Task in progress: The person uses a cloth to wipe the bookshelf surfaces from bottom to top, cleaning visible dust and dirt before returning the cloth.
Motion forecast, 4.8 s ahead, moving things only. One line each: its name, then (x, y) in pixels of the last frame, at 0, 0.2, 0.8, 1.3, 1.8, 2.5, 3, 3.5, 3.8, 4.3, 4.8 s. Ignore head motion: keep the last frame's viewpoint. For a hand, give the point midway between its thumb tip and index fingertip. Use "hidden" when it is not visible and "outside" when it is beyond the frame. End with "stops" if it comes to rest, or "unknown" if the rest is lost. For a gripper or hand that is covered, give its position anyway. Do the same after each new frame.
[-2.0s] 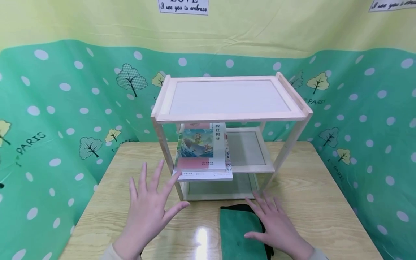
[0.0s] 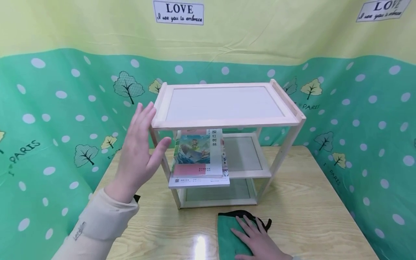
green cloth with black trim: (237, 238) (237, 238) (237, 238) (236, 235) (235, 234) (234, 228) (237, 210) (237, 201) (235, 200) (231, 197) (230, 197)
right hand: (230, 245) (230, 246) (228, 252) (227, 248) (228, 244) (230, 230) (234, 212) (236, 202) (232, 201) (228, 196) (226, 194)

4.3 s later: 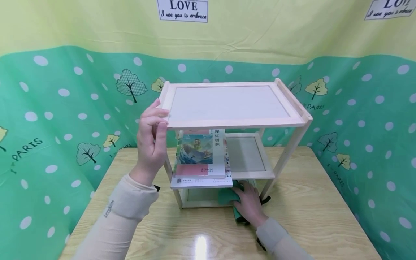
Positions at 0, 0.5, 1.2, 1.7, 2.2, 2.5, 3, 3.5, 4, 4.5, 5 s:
green cloth with black trim: (234, 198) (233, 198) (232, 199) (232, 199) (230, 201) (229, 201) (225, 202) (222, 203) (217, 204) (214, 204) (210, 204)
right hand: (230, 196) (228, 195) (227, 196) (225, 198) (223, 201) (222, 202) (218, 203) (216, 204) (210, 205) (207, 206) (204, 206)

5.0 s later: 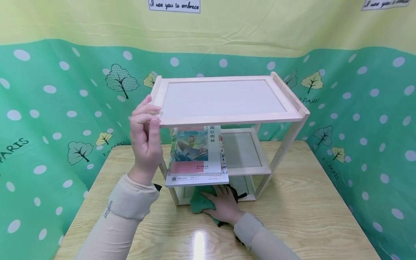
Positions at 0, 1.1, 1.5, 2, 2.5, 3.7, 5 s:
green cloth with black trim: (207, 201) (200, 202) (200, 203) (198, 203) (197, 203) (195, 204) (200, 204)
right hand: (200, 203) (191, 205) (192, 206) unknown

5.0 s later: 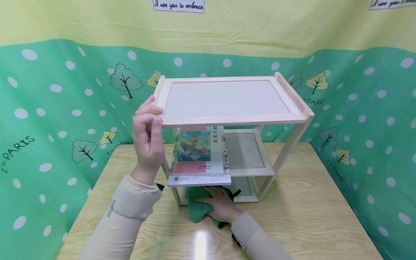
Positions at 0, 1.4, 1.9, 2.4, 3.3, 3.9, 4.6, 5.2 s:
green cloth with black trim: (202, 204) (215, 203) (219, 203) (222, 203) (226, 202) stops
right hand: (196, 210) (209, 206) (212, 205) (217, 204) (222, 203) (225, 203) (228, 202) (229, 200)

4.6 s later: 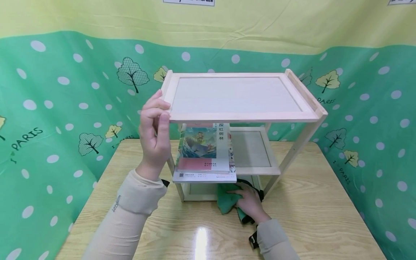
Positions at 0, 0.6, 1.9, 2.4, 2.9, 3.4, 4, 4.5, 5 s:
green cloth with black trim: (231, 199) (232, 199) (229, 199) (223, 199) (217, 199) (210, 199) (207, 199) (205, 199) (198, 202)
right hand: (232, 200) (233, 198) (228, 200) (222, 200) (216, 200) (209, 199) (204, 199) (202, 199) (196, 202)

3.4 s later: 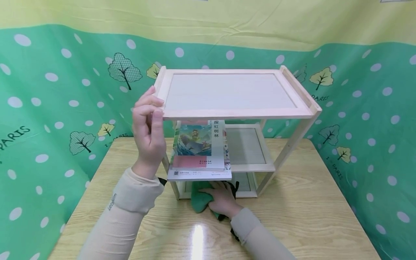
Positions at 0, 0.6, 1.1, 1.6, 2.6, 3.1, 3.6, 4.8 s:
green cloth with black trim: (205, 197) (202, 197) (200, 197) (193, 200) (194, 201) (202, 201) (210, 203) (228, 210)
right hand: (204, 197) (200, 197) (198, 198) (191, 201) (194, 203) (201, 202) (210, 205) (228, 209)

